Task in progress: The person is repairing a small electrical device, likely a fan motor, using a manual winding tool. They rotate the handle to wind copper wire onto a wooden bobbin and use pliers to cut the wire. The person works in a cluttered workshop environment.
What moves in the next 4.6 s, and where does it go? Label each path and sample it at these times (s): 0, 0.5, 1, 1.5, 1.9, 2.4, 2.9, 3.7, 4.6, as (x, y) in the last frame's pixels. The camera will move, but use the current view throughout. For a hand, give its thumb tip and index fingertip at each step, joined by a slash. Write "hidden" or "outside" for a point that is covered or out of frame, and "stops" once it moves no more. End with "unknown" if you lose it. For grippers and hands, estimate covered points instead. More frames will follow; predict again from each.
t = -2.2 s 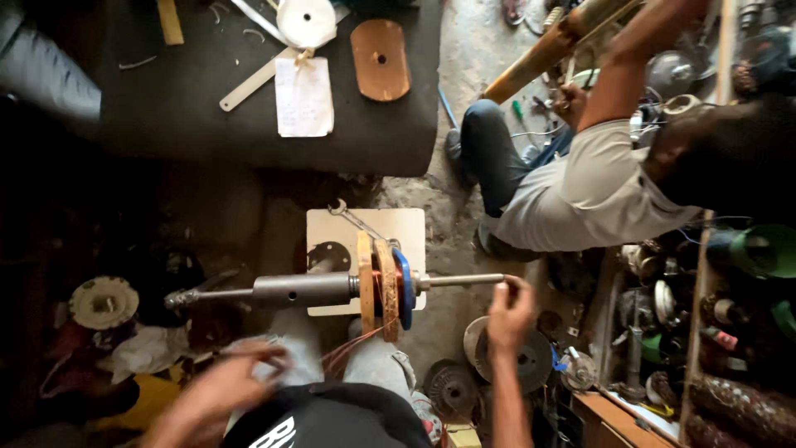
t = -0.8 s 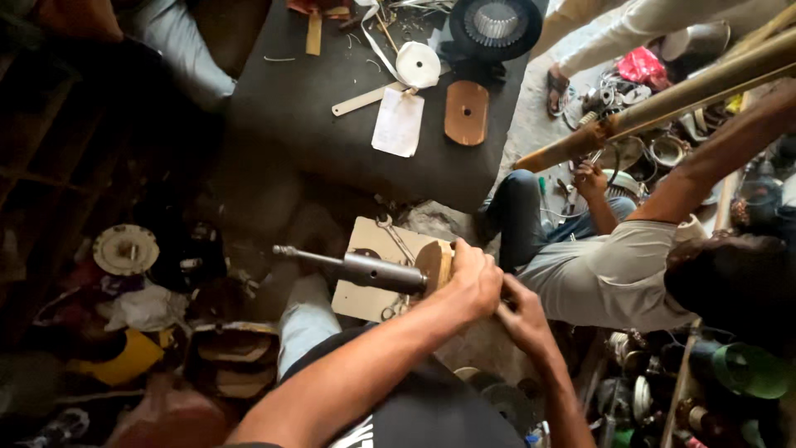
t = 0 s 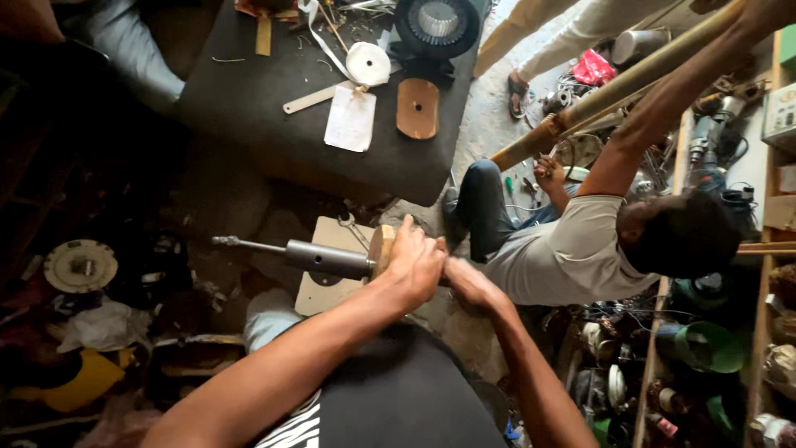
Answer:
left hand: (428, 273)/(427, 269) (426, 269)/(424, 265) (428, 269)/(427, 265) (433, 266)/(433, 267) (435, 264)/(433, 266) (440, 258)/(434, 264) (431, 269)/(430, 266) stops
right hand: (489, 224)/(451, 249) (499, 228)/(462, 258) (455, 231)/(438, 262) (467, 223)/(456, 256) (450, 261)/(436, 252) (509, 200)/(488, 239) (477, 231)/(453, 266) (516, 218)/(499, 255) (447, 262)/(453, 285)

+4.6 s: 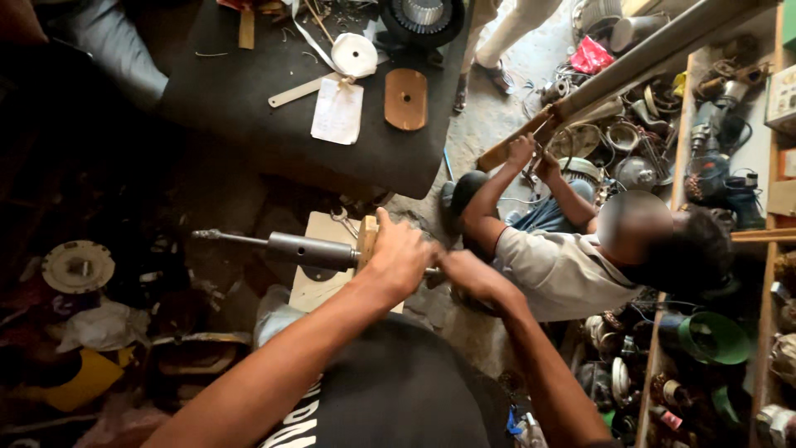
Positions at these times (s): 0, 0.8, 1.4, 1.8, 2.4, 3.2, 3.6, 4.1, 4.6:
small metal nut: (432, 271) (440, 275) (442, 272) (446, 274) (451, 273) (453, 275) stops
left hand: (420, 261)/(417, 260) (417, 256)/(415, 256) (410, 260)/(411, 259) (417, 255)/(415, 259) (414, 262)/(412, 261) (413, 268)/(414, 263) (412, 274)/(414, 263) (413, 267)/(414, 259) (409, 279)/(411, 264)
right hand: (436, 256)/(444, 279) (482, 227)/(469, 229) (445, 277)/(443, 283) (517, 256)/(478, 258) (525, 227)/(477, 253) (496, 235)/(472, 259) (468, 272)/(469, 256) (459, 279)/(446, 308) (449, 291)/(454, 322)

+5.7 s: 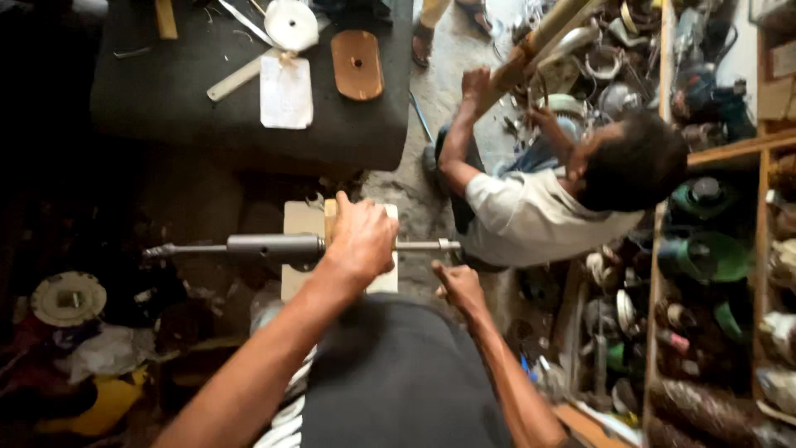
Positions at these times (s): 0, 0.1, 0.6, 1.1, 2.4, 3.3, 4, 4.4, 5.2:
small metal nut: (444, 245) (449, 248) (451, 249) (450, 245) (460, 248) (460, 244) (371, 153) (327, 108) (327, 108)
wooden bobbin with blue end plate: (332, 223) (337, 225) (332, 227) (325, 222) (332, 226) (335, 236) (342, 240) (342, 242) (340, 234)
left hand: (381, 262)/(382, 248) (383, 256)/(383, 241) (381, 264)/(379, 248) (376, 264)/(378, 251) (379, 257)/(382, 248) (382, 255)/(386, 229) (392, 240)/(392, 229) (391, 249)/(391, 227) (390, 256)/(387, 211)
right hand: (434, 263)/(444, 292) (447, 264)/(446, 289) (445, 257)/(450, 288) (446, 263)/(453, 286) (463, 258)/(457, 248) (463, 260)/(459, 243) (340, 114)/(323, 101) (355, 136)/(339, 111) (385, 275)/(390, 229)

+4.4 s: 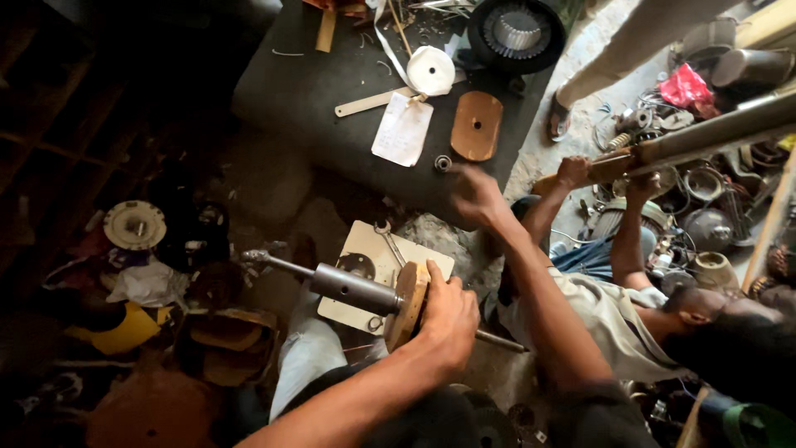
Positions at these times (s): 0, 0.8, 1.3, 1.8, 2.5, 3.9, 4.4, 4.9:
small round brown spacer disc: hidden hidden hidden (562, 369) (477, 142) stops
wooden bobbin with blue end plate: (408, 305) (405, 287) (399, 288) (398, 293) (410, 297) (412, 311) (412, 316) (410, 320)
left hand: (455, 335)/(461, 309) (445, 331)/(459, 284) (437, 345)/(462, 273) (436, 333)/(443, 307) (455, 321)/(453, 315) (302, 370)/(270, 380) (275, 388)/(251, 371) (275, 393)/(261, 363)
right hand: (456, 199)/(450, 169) (434, 350)/(457, 307) (424, 353)/(447, 304) (546, 391)/(548, 330) (475, 179)/(496, 152) (436, 342)/(445, 300) (429, 347)/(443, 304) (429, 350)/(443, 308)

